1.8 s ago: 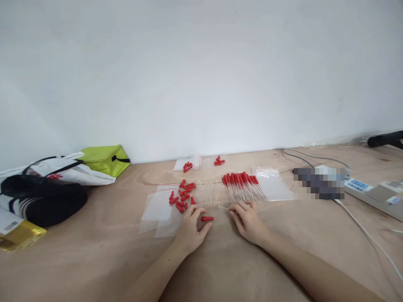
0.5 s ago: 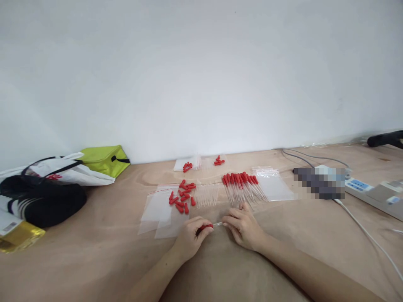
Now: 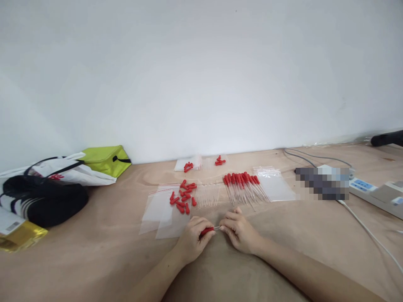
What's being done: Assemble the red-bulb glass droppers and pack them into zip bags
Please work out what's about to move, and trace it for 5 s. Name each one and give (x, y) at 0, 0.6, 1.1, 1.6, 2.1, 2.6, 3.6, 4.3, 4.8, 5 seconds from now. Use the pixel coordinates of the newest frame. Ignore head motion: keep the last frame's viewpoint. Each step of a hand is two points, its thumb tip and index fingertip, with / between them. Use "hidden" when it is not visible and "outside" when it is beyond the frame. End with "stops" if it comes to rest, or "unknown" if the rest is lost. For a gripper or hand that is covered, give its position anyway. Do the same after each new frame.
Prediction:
clear glass dropper tube: (218, 227) (232, 192) hidden hidden hidden hidden hidden hidden hidden hidden
red rubber bulb: hidden hidden hidden hidden hidden (192, 199) (207, 216) (209, 225) (209, 230) (207, 226)
clear glass dropper tube: hidden hidden hidden hidden (228, 200) (226, 210) (220, 216) (220, 223) (219, 227) (217, 223)
left hand: (214, 230)/(214, 233) (203, 221)/(202, 218) (205, 221)/(205, 222) (202, 216)/(202, 215) (186, 181)/(183, 182) (195, 199)/(194, 194) (209, 217)/(213, 216) (213, 226)/(216, 229) (216, 229)/(217, 232) (213, 226)/(216, 227)
right hand: (222, 225)/(220, 232) (235, 188)/(234, 186) (227, 185)/(228, 188) (221, 191)/(226, 194) (231, 202)/(234, 207) (231, 213)/(231, 216) (228, 219)/(222, 219) (227, 221)/(222, 223) (224, 224)/(220, 230) (222, 224)/(218, 228)

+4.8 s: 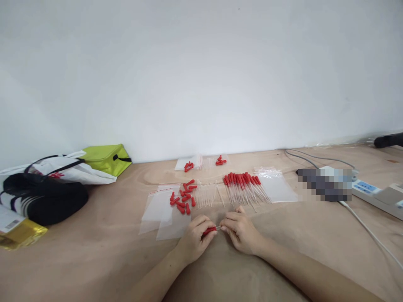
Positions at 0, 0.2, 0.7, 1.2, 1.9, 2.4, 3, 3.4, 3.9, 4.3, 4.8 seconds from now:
red rubber bulb: (209, 231) (208, 227) (223, 179) (222, 181) (222, 181) (222, 181) (222, 181) (222, 181) (222, 181) hidden hidden
clear glass dropper tube: (219, 227) (218, 224) (227, 189) (227, 191) (227, 194) (227, 194) (227, 194) (227, 194) (227, 194) hidden hidden
red rubber bulb: hidden hidden hidden hidden hidden (208, 214) (209, 219) (210, 224) (209, 227) (222, 185) hidden
clear glass dropper tube: hidden hidden hidden hidden (229, 203) (221, 211) (218, 217) (220, 221) (218, 224) (229, 194) hidden
left hand: (216, 230)/(218, 233) (214, 226)/(216, 228) (207, 222)/(207, 225) (198, 211)/(197, 213) (193, 206)/(192, 209) (206, 215)/(213, 215) (210, 219)/(214, 220) (212, 223)/(214, 226) (213, 226)/(215, 229) (206, 220)/(208, 218) (207, 222)/(209, 222)
right hand: (224, 225)/(221, 231) (222, 225)/(218, 229) (227, 187)/(227, 185) (221, 192)/(224, 193) (230, 204)/(231, 209) (230, 215)/(222, 214) (228, 217)/(218, 218) (228, 219)/(222, 222) (223, 222)/(220, 228) (230, 194)/(229, 194) (226, 187)/(227, 187)

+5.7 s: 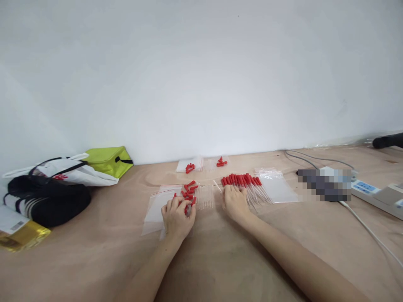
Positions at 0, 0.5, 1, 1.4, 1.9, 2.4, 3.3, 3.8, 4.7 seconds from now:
red rubber bulb: (187, 210) (208, 219) (210, 217) (212, 223) (211, 226) (209, 221) (208, 225) (208, 224) (234, 179)
clear glass dropper tube: (219, 187) (221, 217) (221, 216) (222, 221) (222, 223) (219, 221) (220, 224) (218, 222) (239, 188)
left hand: (193, 205)/(192, 205) (211, 222)/(207, 222) (210, 217)/(213, 218) (213, 222)/(215, 227) (214, 225)/(215, 230) (213, 222)/(215, 223) (213, 226)/(213, 226) (211, 225)/(214, 225) (208, 223)/(210, 215)
right hand: (225, 193)/(225, 195) (234, 216)/(225, 217) (232, 216)/(227, 219) (232, 219)/(225, 222) (232, 221)/(227, 225) (225, 222)/(224, 225) (227, 223)/(229, 228) (224, 222)/(227, 227) (239, 185)/(239, 184)

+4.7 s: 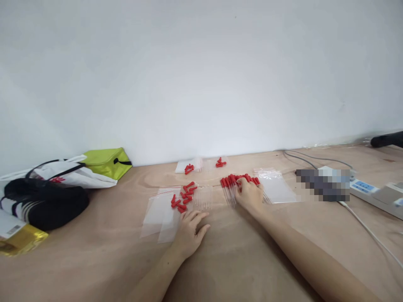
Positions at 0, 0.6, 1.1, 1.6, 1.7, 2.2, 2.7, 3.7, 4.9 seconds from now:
red rubber bulb: hidden hidden hidden hidden hidden (204, 215) (208, 219) (210, 229) (206, 224)
clear glass dropper tube: hidden hidden hidden hidden hidden (222, 210) (220, 215) (219, 224) (216, 221)
left hand: (207, 224)/(209, 216) (207, 223)/(209, 223) (186, 207)/(184, 205) (182, 213)/(183, 203) (183, 211)/(182, 203) (203, 216)/(207, 214) (211, 221)/(212, 222) (215, 228)/(215, 231) (212, 224)/(213, 226)
right hand: (238, 186)/(238, 184) (218, 192)/(221, 192) (216, 195)/(216, 191) (236, 202)/(231, 195) (239, 205)/(234, 199) (232, 213)/(224, 211) (229, 217)/(221, 217) (230, 223)/(216, 223) (222, 218)/(221, 224)

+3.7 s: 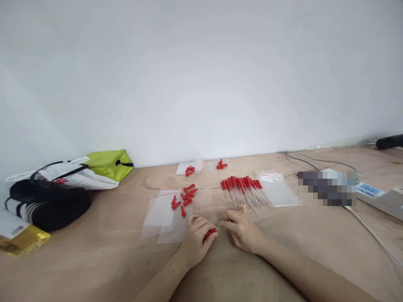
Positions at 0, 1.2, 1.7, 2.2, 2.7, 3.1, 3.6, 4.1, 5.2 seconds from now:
red rubber bulb: (210, 232) (206, 227) (205, 223) (205, 222) (233, 178) hidden hidden hidden hidden
clear glass dropper tube: (219, 227) (217, 224) (216, 221) (215, 220) (238, 188) hidden hidden hidden hidden
red rubber bulb: (183, 211) (183, 211) (183, 211) (183, 211) (183, 211) (183, 211) (182, 212) (200, 213) (208, 226)
clear glass dropper tube: hidden hidden hidden hidden hidden hidden hidden (215, 189) (217, 224)
left hand: (216, 231)/(216, 234) (213, 227)/(213, 229) (209, 225)/(212, 218) (209, 223)/(211, 223) (205, 220)/(205, 211) (206, 222)/(208, 219) (187, 211)/(183, 211) (198, 215)/(203, 213) (210, 225)/(212, 227)
right hand: (230, 226)/(217, 226) (223, 221)/(222, 227) (222, 220)/(221, 223) (221, 222)/(218, 222) (237, 186)/(237, 184) (230, 190)/(232, 191) (213, 195)/(215, 190) (221, 198)/(218, 195) (228, 223)/(218, 227)

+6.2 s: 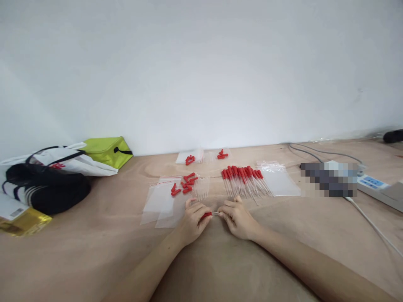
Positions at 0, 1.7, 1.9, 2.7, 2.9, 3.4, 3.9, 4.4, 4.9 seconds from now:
red rubber bulb: hidden hidden hidden (204, 205) (204, 205) (209, 212) stops
clear glass dropper tube: hidden hidden hidden (217, 200) (217, 203) (218, 209) stops
left hand: (210, 214)/(211, 218) (190, 190)/(193, 186) (192, 187)/(195, 185) (206, 206)/(210, 203) (206, 206)/(210, 205) (210, 212)/(214, 214) stops
right hand: (221, 212)/(219, 218) (208, 187)/(211, 184) (207, 187)/(208, 185) (225, 203)/(221, 205) (225, 205)/(220, 208) (224, 208)/(220, 213) (224, 209)/(223, 215) (221, 210)/(222, 219) (223, 210)/(220, 212)

